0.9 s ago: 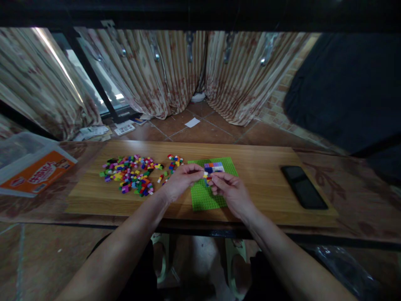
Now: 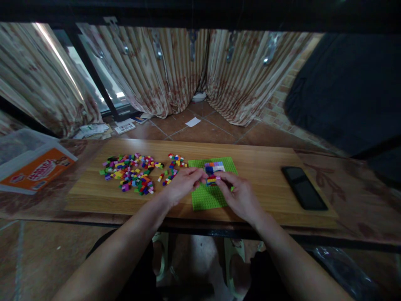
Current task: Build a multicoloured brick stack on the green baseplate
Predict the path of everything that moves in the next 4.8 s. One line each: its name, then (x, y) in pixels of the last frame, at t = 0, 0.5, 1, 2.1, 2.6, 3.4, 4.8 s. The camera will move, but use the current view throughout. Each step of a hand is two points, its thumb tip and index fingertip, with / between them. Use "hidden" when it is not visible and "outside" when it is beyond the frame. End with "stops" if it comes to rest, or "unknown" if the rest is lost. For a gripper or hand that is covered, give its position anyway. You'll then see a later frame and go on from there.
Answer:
light pink brick: (218, 178) (216, 184) (232, 171) (226, 173) (223, 173) hidden hidden
magenta brick: hidden (205, 190) hidden hidden hidden (202, 185) (198, 183)
left hand: (205, 170)/(207, 179) (211, 174)/(217, 184) (210, 177)/(210, 180) (209, 178)/(210, 181) (209, 178)/(211, 180) (202, 163)/(212, 176) (207, 172)/(211, 176)
right hand: (218, 181)/(211, 178) (216, 185)/(213, 185) (230, 173)/(230, 173) (225, 173)/(226, 172) (222, 172)/(224, 172) (212, 182)/(207, 180) (225, 171)/(225, 172)

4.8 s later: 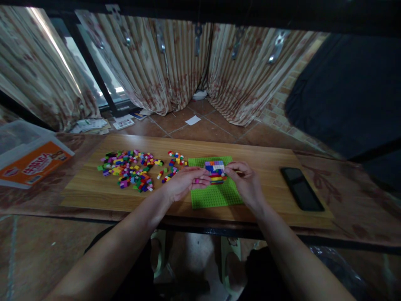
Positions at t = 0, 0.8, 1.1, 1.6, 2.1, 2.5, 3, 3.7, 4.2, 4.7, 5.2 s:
magenta brick: (197, 181) (196, 181) (198, 181) (199, 178) (214, 169) (227, 165) (214, 167) (216, 168) (217, 169) hidden hidden
left hand: (208, 170)/(211, 175) (209, 172)/(209, 174) (208, 172)/(209, 174) (198, 157)/(209, 169) (203, 159)/(211, 169) (205, 169)/(206, 172) (210, 179)/(215, 175) (213, 183)/(218, 176) (212, 183)/(217, 174) (191, 170)/(194, 169) (162, 181)/(168, 182)
right hand: (226, 170)/(225, 172) (220, 173)/(221, 172) (220, 174)/(222, 172) (220, 173)/(219, 172) (218, 173)/(214, 172) (226, 167)/(222, 165) (216, 171)/(209, 165) (219, 169)/(216, 163) (217, 167)/(215, 162) (228, 161)/(226, 160) (225, 165)/(222, 165)

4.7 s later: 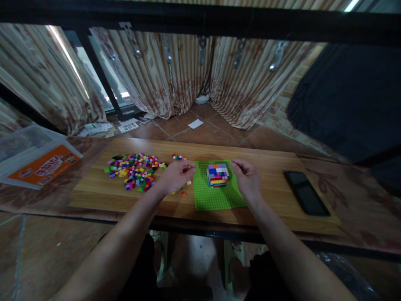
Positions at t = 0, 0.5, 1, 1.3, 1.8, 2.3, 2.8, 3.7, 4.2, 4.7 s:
small yellow brick: hidden hidden hidden (200, 175) (212, 182) (221, 172) (225, 169) (215, 174) stops
left hand: (195, 172)/(198, 171) (166, 183)/(172, 184) (175, 181)/(178, 180) (202, 181)/(203, 179) (214, 185)/(214, 178) (206, 176)/(212, 172) (205, 172)/(202, 175) (213, 174)/(209, 180) (217, 173)/(210, 180) (216, 171)/(209, 179)
right hand: (231, 163)/(229, 163) (228, 167)/(225, 168) (228, 167)/(225, 167) (213, 180)/(209, 173) (210, 185)/(208, 183) (222, 175)/(221, 169) (225, 172)/(224, 170) (217, 174)/(217, 171) (217, 171)/(217, 167) (216, 171)/(218, 167)

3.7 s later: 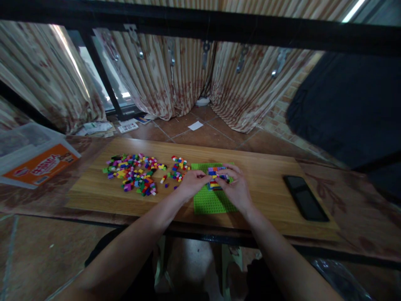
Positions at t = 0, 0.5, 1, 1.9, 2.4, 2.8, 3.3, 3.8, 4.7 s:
left hand: (212, 177)/(209, 183) (217, 176)/(209, 183) (216, 175)/(208, 182) (206, 178)/(206, 177) (207, 178)/(207, 177) (212, 180)/(210, 180) (212, 177)/(211, 178) (212, 176)/(210, 177) (201, 175)/(205, 173)
right hand: (217, 177)/(216, 174) (216, 174)/(217, 170) (216, 174)/(217, 170) (225, 168)/(223, 167) (226, 169)/(224, 167) (226, 169)/(224, 168) (226, 170)/(223, 168) (225, 170)/(223, 169) (229, 170)/(226, 169)

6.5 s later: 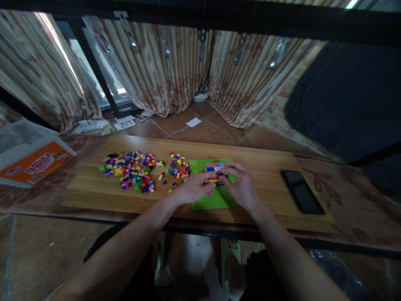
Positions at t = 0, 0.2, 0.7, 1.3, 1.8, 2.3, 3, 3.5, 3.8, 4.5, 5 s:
left hand: (216, 187)/(224, 184) (216, 187)/(223, 183) (216, 187)/(223, 182) (188, 185)/(189, 185) (177, 194)/(181, 197) (194, 182)/(195, 186) (214, 176)/(217, 177) (220, 177)/(219, 181) (217, 176)/(219, 179) (215, 177)/(218, 173) (214, 175)/(218, 172)
right hand: (221, 175)/(218, 173) (223, 173)/(221, 169) (219, 172)/(220, 168) (229, 167)/(228, 165) (228, 167)/(227, 165) (228, 167)/(226, 166) (228, 166)/(225, 166) (225, 168)/(223, 167) (224, 169)/(223, 168) (219, 173)/(221, 169) (219, 173)/(220, 168)

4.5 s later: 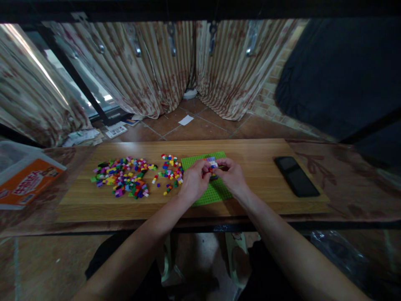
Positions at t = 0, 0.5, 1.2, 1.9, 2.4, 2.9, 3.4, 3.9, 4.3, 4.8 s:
white and yellow brick piece: hidden hidden hidden hidden hidden hidden (195, 170) (204, 173) (212, 166) (232, 156)
left hand: (208, 173)/(211, 169) (207, 172)/(210, 168) (167, 186)/(173, 185) (178, 181)/(185, 182) (181, 182)/(182, 182) (179, 180)/(183, 179) (193, 174)/(196, 172) (207, 179)/(203, 178) (205, 177)/(201, 175) (200, 171)/(198, 173)
right hand: (212, 169)/(213, 164) (212, 169)/(212, 164) (207, 179)/(204, 161) (211, 181)/(208, 164) (211, 181)/(208, 163) (209, 177)/(209, 159) (207, 172)/(205, 168) (204, 176)/(204, 178) (213, 168)/(213, 169) (233, 157)/(233, 156)

